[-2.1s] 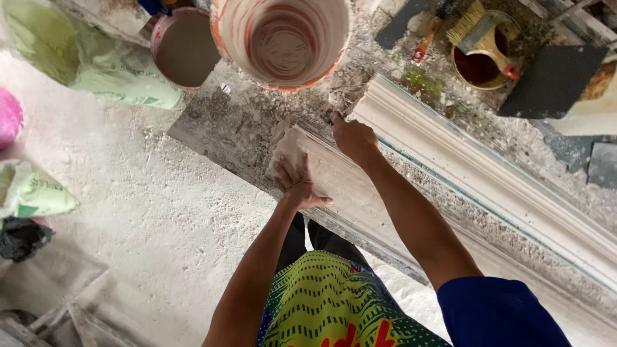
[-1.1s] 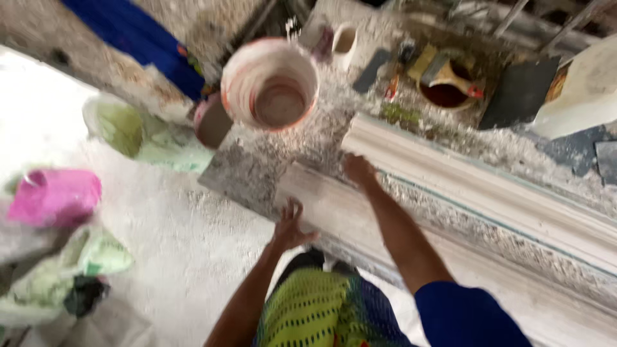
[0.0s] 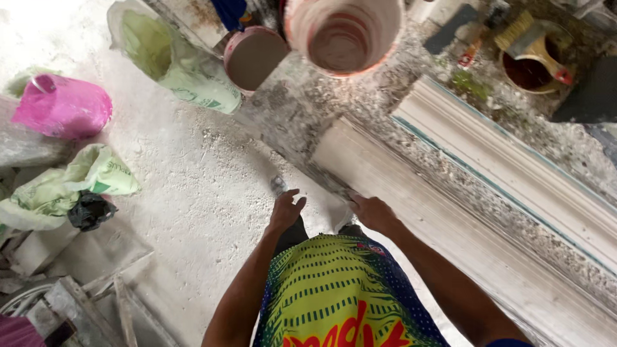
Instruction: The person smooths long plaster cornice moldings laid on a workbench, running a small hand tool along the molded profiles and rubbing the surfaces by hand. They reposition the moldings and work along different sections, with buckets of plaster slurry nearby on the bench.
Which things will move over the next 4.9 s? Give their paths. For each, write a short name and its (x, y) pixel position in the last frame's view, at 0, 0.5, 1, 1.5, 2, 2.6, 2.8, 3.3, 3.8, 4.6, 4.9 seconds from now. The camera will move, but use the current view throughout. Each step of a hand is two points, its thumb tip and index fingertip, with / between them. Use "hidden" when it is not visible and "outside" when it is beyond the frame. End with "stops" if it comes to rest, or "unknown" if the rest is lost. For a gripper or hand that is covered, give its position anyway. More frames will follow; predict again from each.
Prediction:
small metal scraper: (351, 197) (252, 102) (246, 87) (320, 151) (367, 207) (353, 198) (328, 178) (319, 170) (322, 188) (319, 184) (311, 177)
left hand: (305, 199)/(298, 189) (254, 180)/(249, 174) (250, 161)/(247, 158) (281, 151)/(273, 140) (313, 182)/(309, 166) (307, 187)/(305, 172) (306, 192)/(305, 175) (304, 199)/(304, 178) (301, 201)/(303, 181) (297, 200)/(300, 183) (296, 199)/(298, 184)
right hand: (347, 201)/(348, 191) (254, 114)/(257, 110) (254, 108)/(243, 94) (323, 161)/(331, 145) (366, 213)/(375, 214) (344, 198)/(353, 195) (335, 190)/(342, 191) (328, 188)/(335, 179) (323, 211)/(323, 189) (324, 204)/(321, 184) (326, 205)/(327, 182)

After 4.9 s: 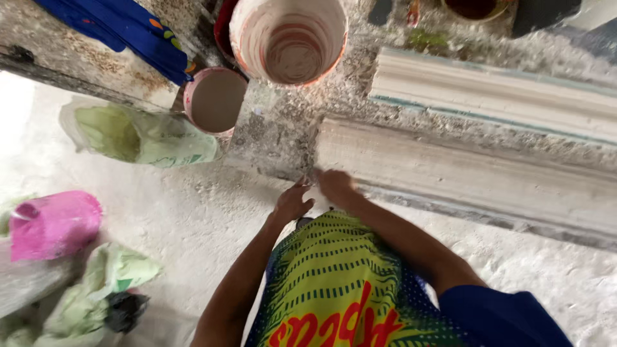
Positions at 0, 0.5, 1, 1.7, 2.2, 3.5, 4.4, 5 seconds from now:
small metal scraper: (317, 175) (348, 175) (352, 176) (320, 170) (389, 203) (324, 194) (321, 187) (324, 192)
left hand: (313, 201)/(308, 187) (312, 202)/(307, 188) (243, 172)/(238, 167) (223, 155)/(215, 138) (20, 31)/outside (316, 176)/(323, 168) (332, 174)/(332, 171) (340, 176)/(337, 177)
right hand: (342, 194)/(333, 173) (341, 179)/(347, 170) (352, 185)/(348, 173) (333, 184)/(330, 174) (386, 196)/(391, 187) (322, 195)/(327, 197) (315, 191)/(321, 192) (312, 182)/(318, 185)

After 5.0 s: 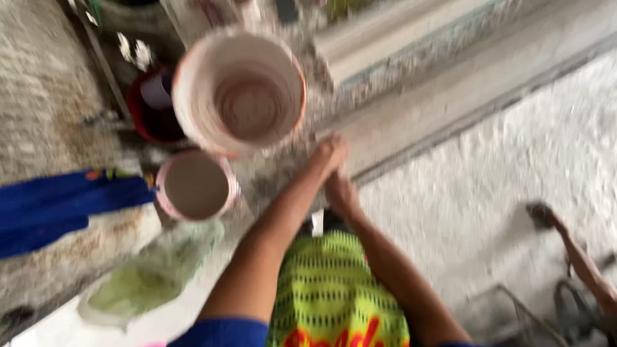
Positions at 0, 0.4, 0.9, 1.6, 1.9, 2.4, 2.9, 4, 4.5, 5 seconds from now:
small metal scraper: (339, 179) (343, 180) (333, 166) (332, 161) (334, 163) (333, 159) (340, 178) (345, 181) (350, 176) (346, 174)
left hand: (341, 155)/(339, 158) (330, 173)/(325, 177) (327, 173)/(331, 169) (333, 157)/(326, 156) (331, 163)/(327, 155) (327, 155)/(321, 150) (329, 148)/(321, 148) (334, 157)/(325, 153) (340, 171)/(340, 175) (342, 173)/(343, 176)
right hand: (324, 179)/(330, 178) (345, 184)/(347, 181) (334, 174)/(339, 174) (331, 163)/(336, 166) (333, 168)/(340, 166) (336, 167)/(339, 158) (329, 163)/(335, 159) (334, 166)/(342, 166) (336, 163)/(338, 158) (333, 158)/(339, 154)

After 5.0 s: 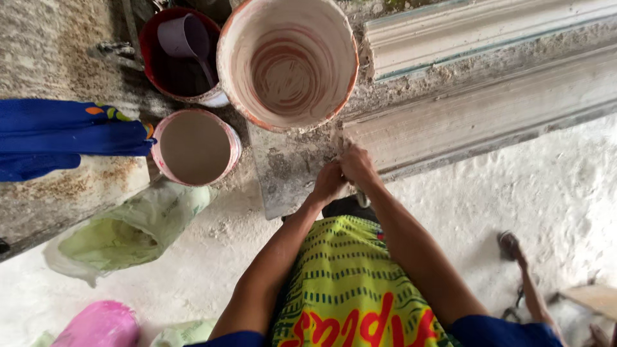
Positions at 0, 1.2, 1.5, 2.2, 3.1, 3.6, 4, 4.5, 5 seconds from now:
small metal scraper: (355, 175) (362, 166) (369, 169) (360, 169) (368, 156) (352, 201) (334, 188) (336, 191) (333, 203)
left hand: (351, 174)/(351, 176) (349, 171)/(346, 175) (349, 166)/(347, 172) (355, 168)/(355, 171) (354, 168)/(353, 167) (360, 151)/(355, 150) (344, 165)/(347, 155) (331, 166)/(337, 156) (329, 165)/(331, 159)
right hand: (346, 156)/(352, 154) (347, 147)/(353, 151) (343, 157)/(350, 159) (344, 144)/(348, 143) (346, 127)/(346, 124) (355, 218)/(353, 200) (331, 210)/(332, 204) (330, 207)/(332, 192) (329, 216)/(330, 193)

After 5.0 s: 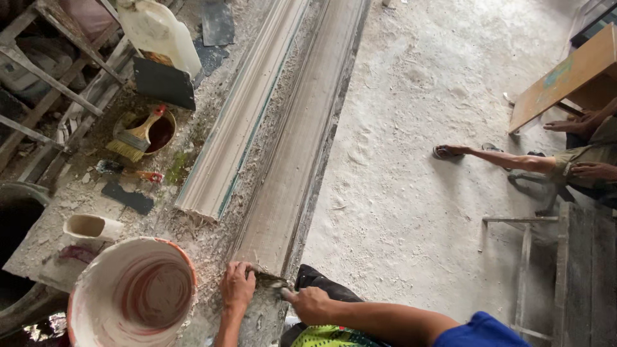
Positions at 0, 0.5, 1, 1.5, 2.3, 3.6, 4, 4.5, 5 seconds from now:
small metal scraper: (284, 290) (284, 294) (284, 305) (273, 294) (264, 266) (220, 274) (270, 297) (268, 282) (210, 338)
left hand: (253, 273)/(250, 268) (242, 275)/(239, 265) (229, 281)/(224, 272) (218, 269)/(215, 263) (223, 267)/(221, 261) (211, 302)/(200, 298) (269, 325)/(251, 312) (229, 326)/(215, 326) outside
right hand: (291, 302)/(276, 287) (277, 303)/(271, 293) (286, 313)/(274, 301) (284, 302)/(267, 288) (264, 278)/(262, 274) (229, 283)/(218, 276) (285, 303)/(263, 300) (282, 281)/(262, 282) (217, 339)/(217, 332)

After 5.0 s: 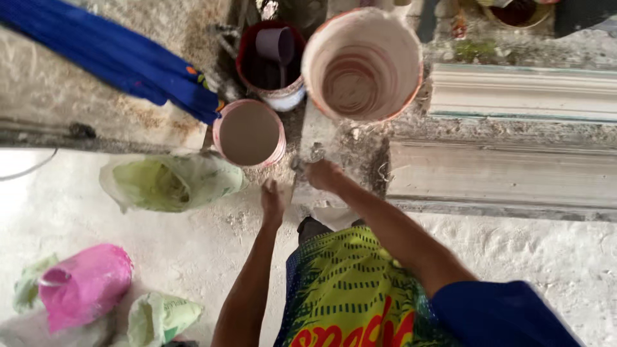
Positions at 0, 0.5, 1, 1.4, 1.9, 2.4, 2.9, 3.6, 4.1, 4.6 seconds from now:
small metal scraper: (301, 167) (286, 188) (305, 147) (312, 140) (339, 172) (374, 221) (393, 236) (418, 224) (415, 212) (432, 202)
left hand: (273, 176)/(269, 175) (266, 183)/(282, 180) (267, 181)/(278, 180) (276, 171)/(288, 171) (279, 176)/(277, 171) (286, 163)/(285, 178) (345, 176)/(336, 167) (360, 183)/(338, 175) (355, 181)/(347, 175) (352, 187)/(344, 182)
right hand: (303, 174)/(306, 171) (309, 190)/(300, 186) (313, 152)/(312, 149) (327, 149)/(314, 133) (356, 188)/(348, 173) (371, 236)/(380, 224) (393, 247)/(390, 231) (423, 234)/(412, 221) (417, 221)/(409, 212) (437, 209)/(434, 203)

